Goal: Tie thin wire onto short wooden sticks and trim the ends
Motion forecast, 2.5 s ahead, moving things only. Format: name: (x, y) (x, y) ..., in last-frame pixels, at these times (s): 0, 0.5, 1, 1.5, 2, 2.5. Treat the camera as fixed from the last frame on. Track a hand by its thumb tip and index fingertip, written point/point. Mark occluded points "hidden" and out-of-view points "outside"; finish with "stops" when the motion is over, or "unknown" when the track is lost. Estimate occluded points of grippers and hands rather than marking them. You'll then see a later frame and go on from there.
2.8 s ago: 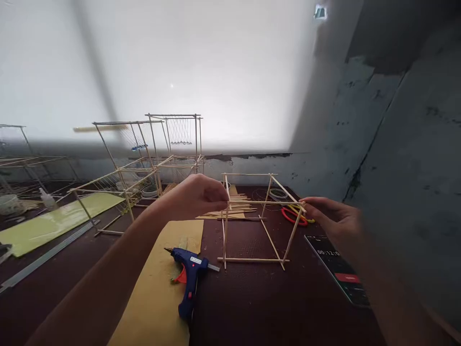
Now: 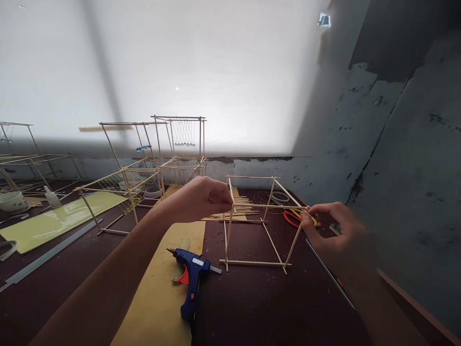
left hand: (231, 208)/(230, 208) (232, 208)/(230, 208) (233, 209)/(230, 209) (233, 209)/(231, 209) (230, 209)/(227, 209) (235, 201)/(238, 193)
right hand: (306, 211)/(309, 215) (304, 209)/(307, 215) (266, 236)/(265, 238) (253, 249)/(259, 256) (296, 259)/(321, 271) (289, 240)/(291, 251)

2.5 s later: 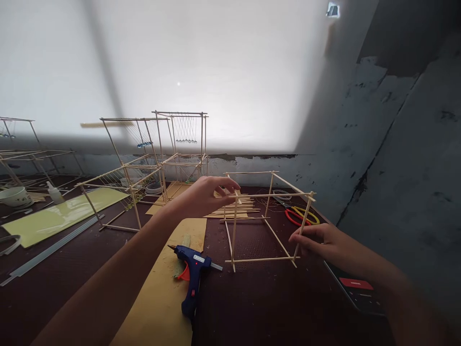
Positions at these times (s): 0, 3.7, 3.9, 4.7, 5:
left hand: (238, 198)/(240, 191) (235, 212)/(229, 224) (234, 213)/(228, 225) (230, 212)/(223, 223) (231, 212)/(223, 223)
right hand: (292, 239)/(294, 250) (318, 210)/(317, 208) (322, 219)/(318, 217) (315, 217)/(319, 225) (318, 219)/(319, 225)

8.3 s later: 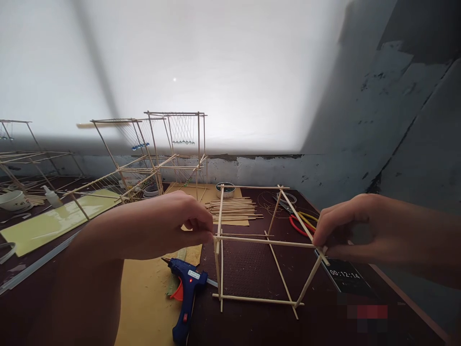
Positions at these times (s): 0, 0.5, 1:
left hand: (213, 235)/(206, 247) (218, 227)/(196, 242) (221, 212)/(226, 211)
right hand: (317, 247)/(318, 252) (319, 245)/(328, 249) (324, 246)/(326, 249)

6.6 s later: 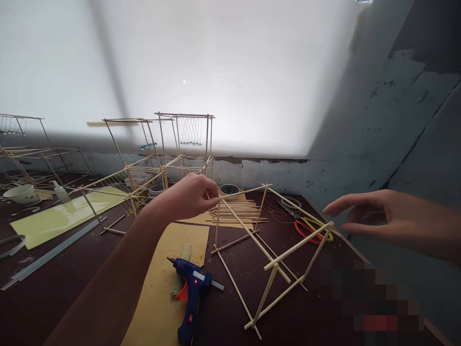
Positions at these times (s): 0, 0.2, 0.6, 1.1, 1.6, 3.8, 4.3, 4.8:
wooden stick cube frame: (268, 250) (268, 250) (269, 249) (270, 244) (267, 241) hidden hidden (37, 252)
left hand: (222, 200)/(217, 206) (220, 201)/(217, 203) (221, 202)/(221, 201) (229, 213)/(221, 210) (232, 215)/(224, 214) unknown

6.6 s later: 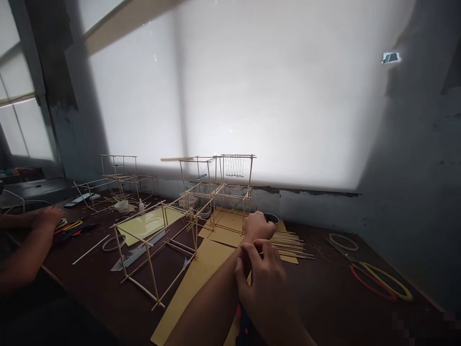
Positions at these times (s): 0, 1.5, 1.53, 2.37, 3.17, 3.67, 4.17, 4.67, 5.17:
left hand: (270, 225)/(268, 224) (255, 219)/(254, 220) (255, 220)/(254, 220) (251, 220)/(248, 220) (245, 221)/(241, 222) (234, 214)/(229, 218) (237, 211)/(232, 216) (274, 239)/(272, 221) (293, 280)/(294, 286)
right hand: (239, 268)/(234, 261) (241, 275)/(231, 268) (237, 281)/(227, 274) (226, 286)/(223, 280) (244, 251)/(242, 249) (249, 207)/(252, 205) (249, 205)/(252, 204) (283, 234)/(283, 240) (299, 263)/(298, 272)

